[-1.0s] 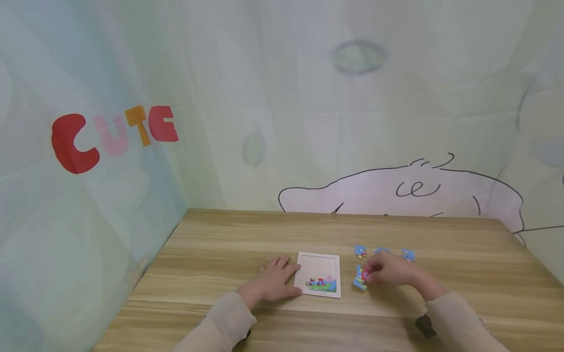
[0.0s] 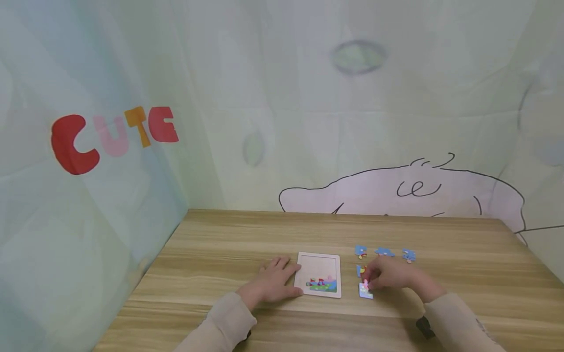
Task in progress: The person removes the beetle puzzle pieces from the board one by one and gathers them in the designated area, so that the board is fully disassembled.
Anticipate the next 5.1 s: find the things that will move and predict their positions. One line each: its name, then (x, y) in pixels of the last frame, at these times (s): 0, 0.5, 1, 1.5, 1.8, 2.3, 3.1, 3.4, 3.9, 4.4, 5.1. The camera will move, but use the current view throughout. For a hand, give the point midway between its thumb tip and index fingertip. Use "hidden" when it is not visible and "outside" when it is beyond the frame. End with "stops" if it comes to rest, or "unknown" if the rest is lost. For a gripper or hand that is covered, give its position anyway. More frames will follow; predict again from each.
right hand: (355, 284) (354, 285) (353, 284) (344, 277) (335, 274) (317, 273) (304, 282) stops

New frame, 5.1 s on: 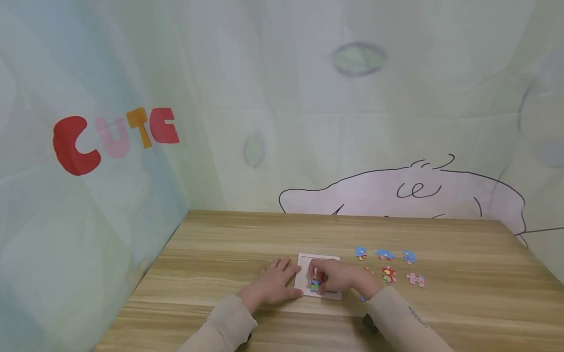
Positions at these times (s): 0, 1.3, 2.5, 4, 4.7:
green edge puzzle piece: (316, 285) (315, 282) (317, 280) (362, 281) (390, 292)
right hand: (304, 283) (306, 282) (307, 283) (352, 280) (378, 287)

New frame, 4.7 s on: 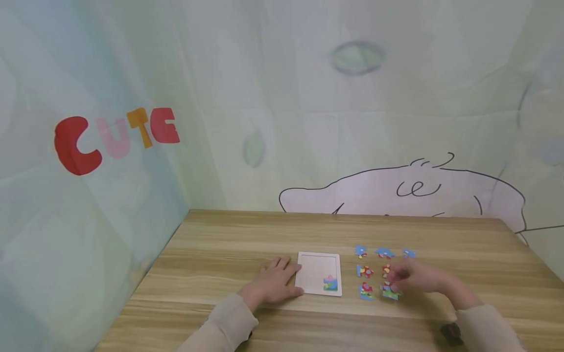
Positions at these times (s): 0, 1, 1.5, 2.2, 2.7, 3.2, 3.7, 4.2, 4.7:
right hand: (377, 286) (383, 290) (383, 289) (382, 287) (368, 278) (345, 273) (328, 273) (318, 277) (317, 283)

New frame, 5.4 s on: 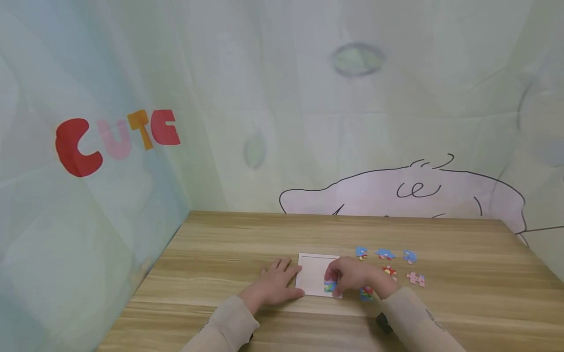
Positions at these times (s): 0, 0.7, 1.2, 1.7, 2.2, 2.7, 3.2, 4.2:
blue, green and pink corner puzzle piece: (330, 286) (330, 286) (331, 285) (347, 277) (381, 278) (407, 289) (420, 299) (424, 302)
right hand: (320, 287) (319, 287) (320, 285) (334, 277) (366, 279) (394, 290) (407, 299) (409, 301)

